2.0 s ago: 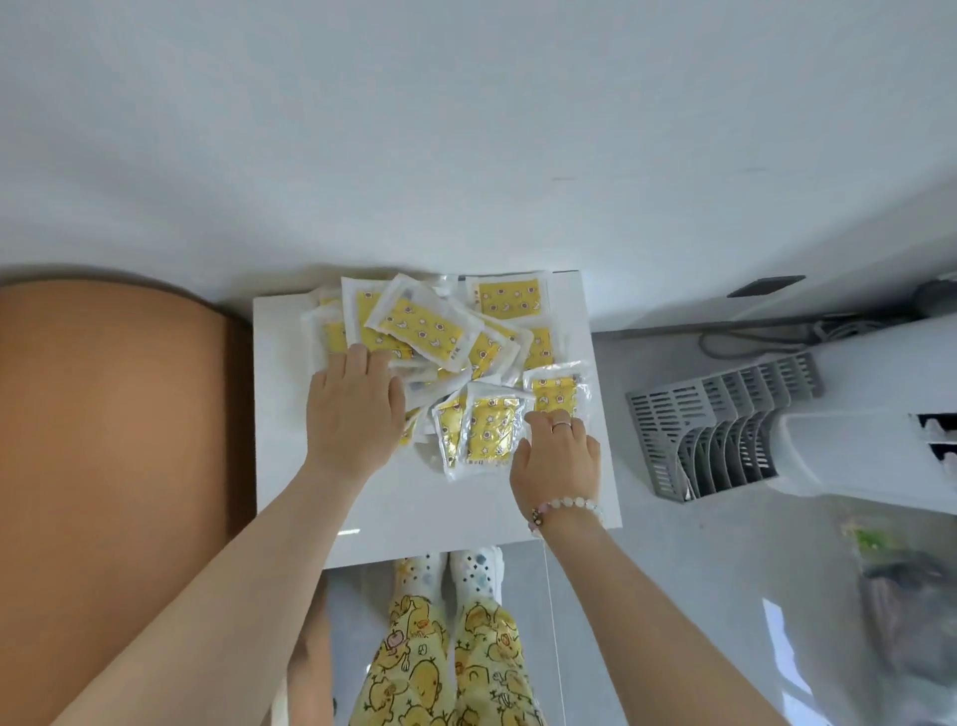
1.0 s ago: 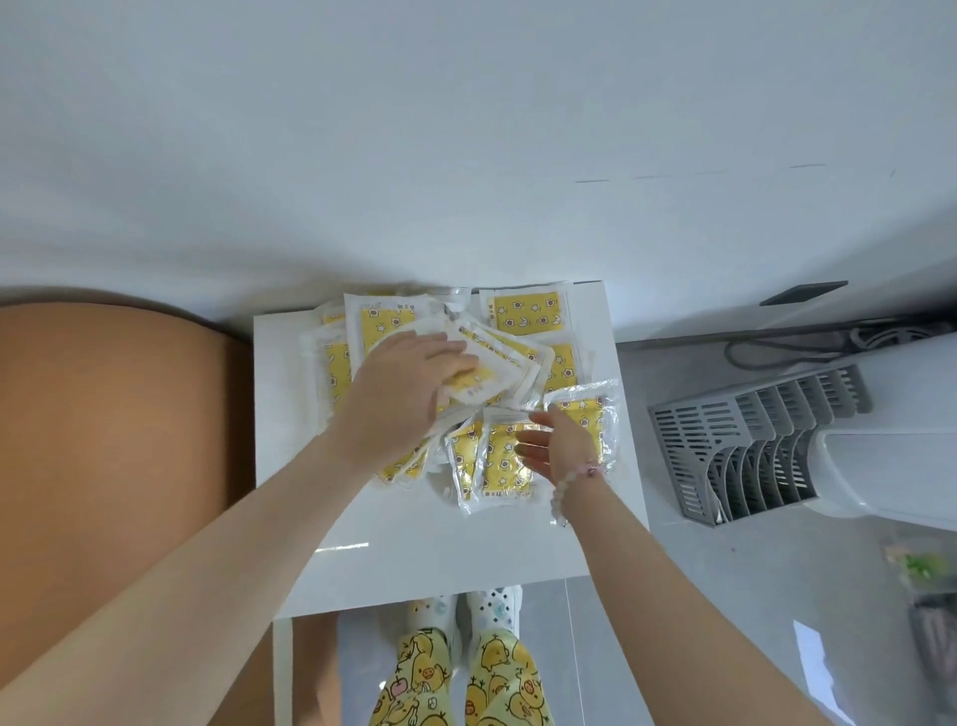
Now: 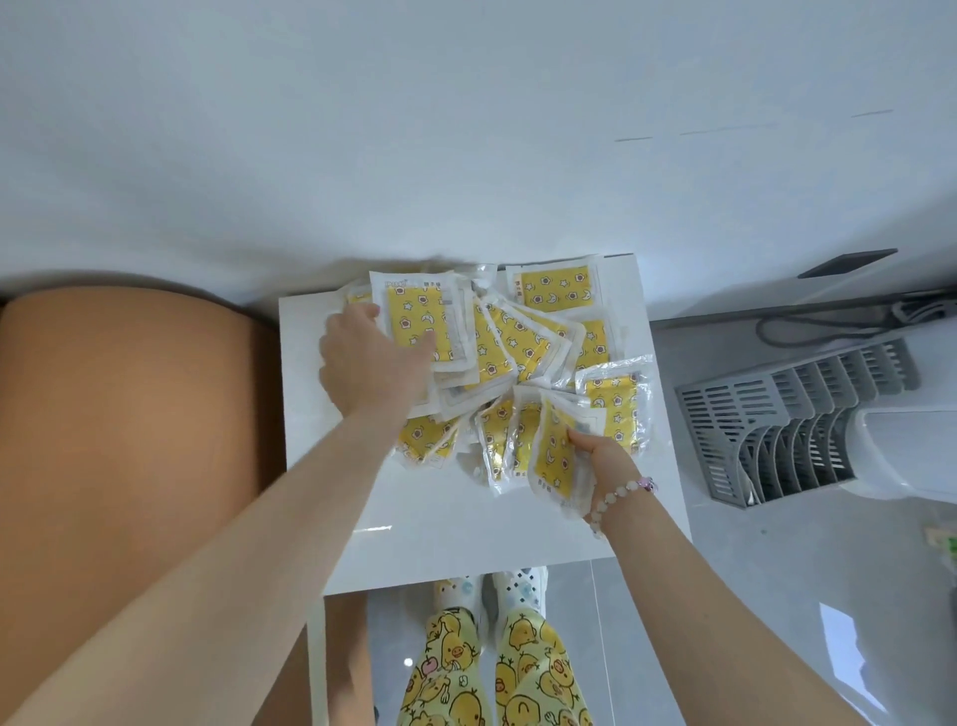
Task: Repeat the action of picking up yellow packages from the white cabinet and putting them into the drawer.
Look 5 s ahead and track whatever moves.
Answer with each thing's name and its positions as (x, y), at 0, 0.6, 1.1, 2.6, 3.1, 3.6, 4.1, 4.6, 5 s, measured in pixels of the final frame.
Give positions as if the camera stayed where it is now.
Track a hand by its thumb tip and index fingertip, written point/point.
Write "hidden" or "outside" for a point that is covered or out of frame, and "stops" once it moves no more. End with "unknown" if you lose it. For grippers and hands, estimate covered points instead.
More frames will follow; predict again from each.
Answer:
yellow packet: (559, 452) (526, 453) hidden hidden hidden hidden hidden hidden hidden
yellow packet: (420, 322) (414, 311) (509, 405) (520, 432) (529, 431) hidden hidden hidden hidden
yellow packet: (375, 356) (375, 356) (375, 356) (377, 357) (456, 403) (504, 416) (535, 428) (537, 449) (530, 441)
yellow packet: hidden (430, 333) (430, 333) (430, 333) (430, 333) (430, 333) (421, 336) (425, 334) (438, 396)
left hand: (425, 329)/(374, 310) (423, 325)/(373, 310) (515, 419)/(484, 414) (398, 349)/(360, 355) (478, 391)/(465, 390) (524, 421)/(491, 425) (427, 312)/(363, 321) (428, 327)/(414, 323) (451, 374)/(429, 359)
right hand: (556, 432)/(545, 438) (530, 432)/(531, 443) (591, 380)/(534, 378) (504, 403)/(516, 405) (527, 384)/(511, 390) (543, 369)/(513, 395) (534, 389)/(545, 406) (538, 410)/(536, 419) (538, 418)/(531, 412)

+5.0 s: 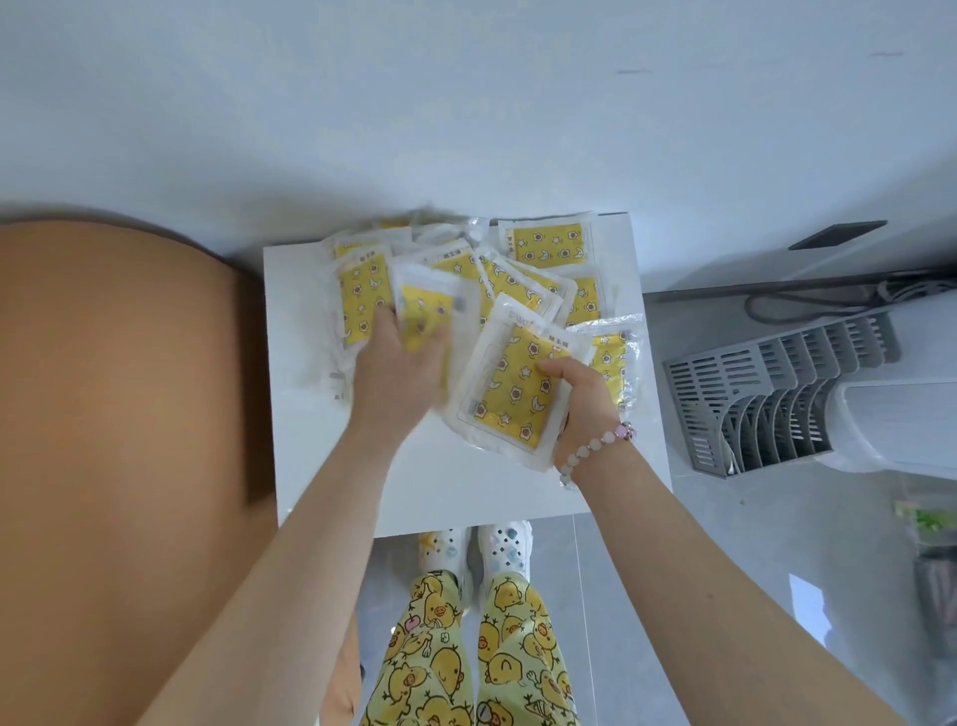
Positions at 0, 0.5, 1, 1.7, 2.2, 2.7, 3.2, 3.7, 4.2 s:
yellow packet: (519, 385) (641, 427) (881, 419) hidden hidden hidden hidden hidden hidden
yellow packet: (428, 329) (621, 370) hidden hidden hidden hidden hidden hidden hidden
left hand: (441, 321)/(419, 306) (633, 374)/(575, 320) (725, 283)/(654, 258) outside unknown
right hand: (528, 369)/(520, 362) (583, 323)/(557, 338) (815, 327)/(742, 348) outside unknown

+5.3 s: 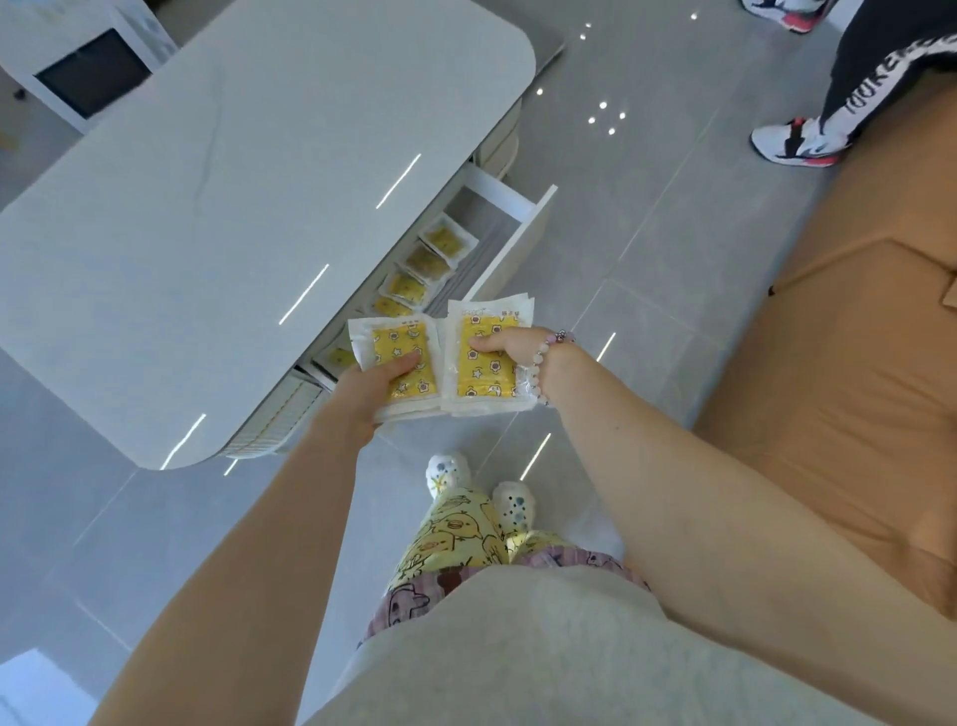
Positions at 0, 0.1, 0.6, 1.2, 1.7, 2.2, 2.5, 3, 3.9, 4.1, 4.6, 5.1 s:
yellow packet: (487, 355) (486, 336) (472, 194) (437, 274) (403, 327) (401, 353) (401, 355) (383, 336) hidden hidden hidden hidden
yellow packet: (401, 362) (402, 341) (377, 249) (374, 324) (365, 366) (376, 377) (377, 380) (363, 361) hidden hidden hidden hidden
left hand: (422, 355)/(414, 354) (419, 332)/(412, 335) (385, 229)/(381, 247) (372, 320)/(375, 322) (361, 362)/(355, 371) (370, 382)/(358, 392) (370, 392)/(363, 396) (361, 372)/(360, 384) outside outside outside unknown
right hand: (468, 341)/(468, 355) (466, 319)/(469, 339) (457, 190)/(454, 198) (427, 264)/(440, 272) (399, 320)/(414, 314) (400, 347)/(408, 347) (399, 347)/(409, 343) (387, 327)/(397, 331) outside outside outside unknown

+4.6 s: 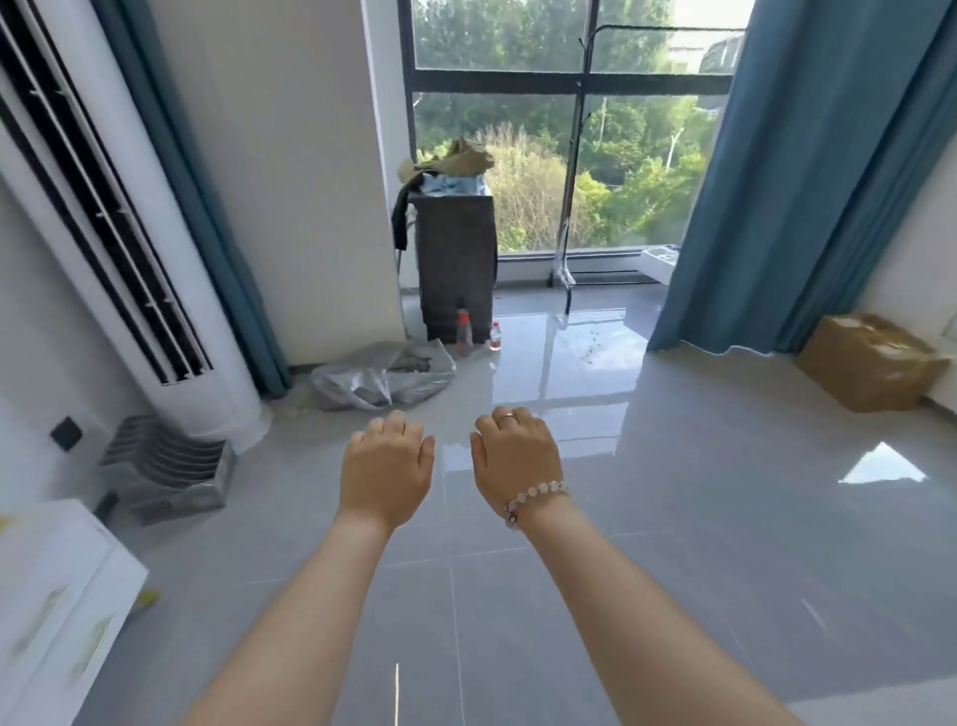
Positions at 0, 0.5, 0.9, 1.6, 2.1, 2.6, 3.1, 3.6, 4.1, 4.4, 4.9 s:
left hand: (417, 446)/(402, 462) (225, 388)/(215, 419) (42, 415)/(37, 444) outside outside outside outside outside outside outside outside
right hand: (474, 430)/(480, 425) (280, 382)/(290, 384) (99, 382)/(110, 386) outside outside outside outside outside outside outside outside

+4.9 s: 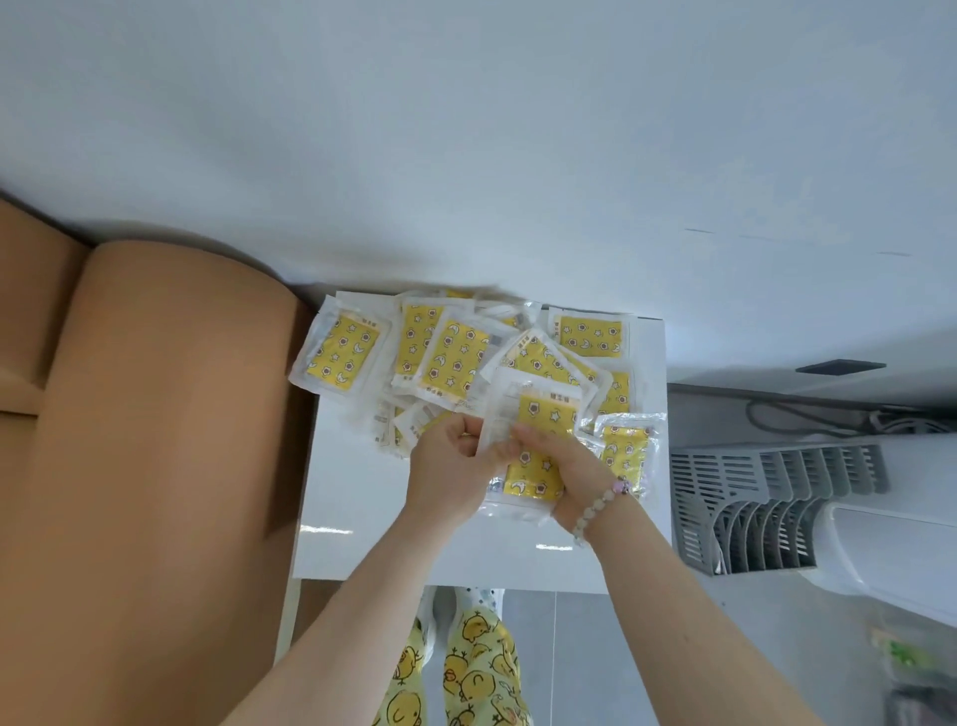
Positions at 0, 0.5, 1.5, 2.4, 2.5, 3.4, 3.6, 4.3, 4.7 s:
yellow packet: (538, 446) (565, 484) (568, 502) (767, 431) (805, 437) outside outside hidden hidden
yellow packet: (455, 359) (462, 358) (448, 346) (596, 369) (678, 366) outside hidden hidden hidden
left hand: (523, 445)/(504, 438) (458, 355)/(445, 338) (445, 343)/(409, 331) (557, 338)/(561, 319) (600, 330)/(619, 318) outside outside unknown
right hand: (509, 430)/(490, 425) (541, 468)/(532, 459) (541, 489)/(532, 481) (749, 376)/(703, 388) (783, 376)/(733, 393) outside outside unknown

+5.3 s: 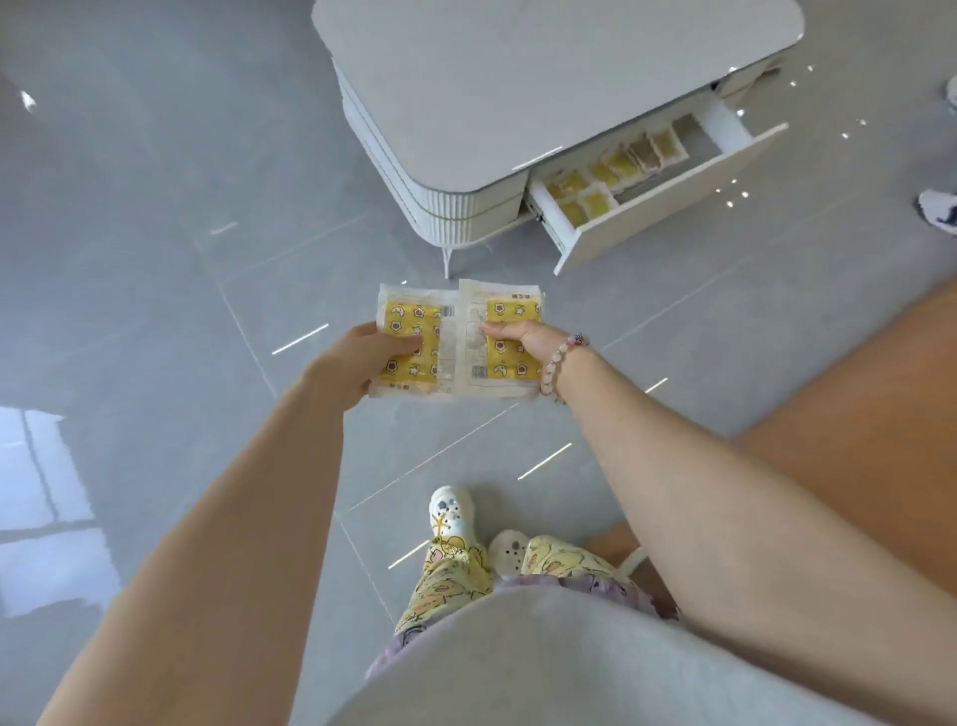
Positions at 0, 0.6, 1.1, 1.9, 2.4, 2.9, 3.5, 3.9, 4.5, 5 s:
yellow packet: (507, 338) (651, 316) (781, 246) (808, 121) (783, 126) (710, 138) (643, 176) (636, 195) (635, 195) (656, 125)
yellow packet: (414, 343) (575, 281) (718, 205) (758, 86) (734, 114) (658, 151) (610, 187) (615, 193) (613, 194) (637, 142)
left hand: (421, 343)/(423, 337) (584, 287)/(579, 283) (726, 209)/(716, 209) (766, 91)/(755, 96) (740, 114)/(723, 127) (660, 153)/(647, 162) (607, 183)/(594, 192) (612, 199)/(606, 197) (609, 202)/(590, 202) (628, 149)/(614, 149)
right hand: (471, 327)/(472, 336) (632, 294)/(630, 306) (774, 211)/(753, 241) (804, 94)/(790, 119) (782, 110)/(769, 128) (706, 128)/(705, 146) (640, 165)/(649, 170) (630, 184)/(643, 195) (641, 190)/(653, 184) (645, 133)/(639, 131)

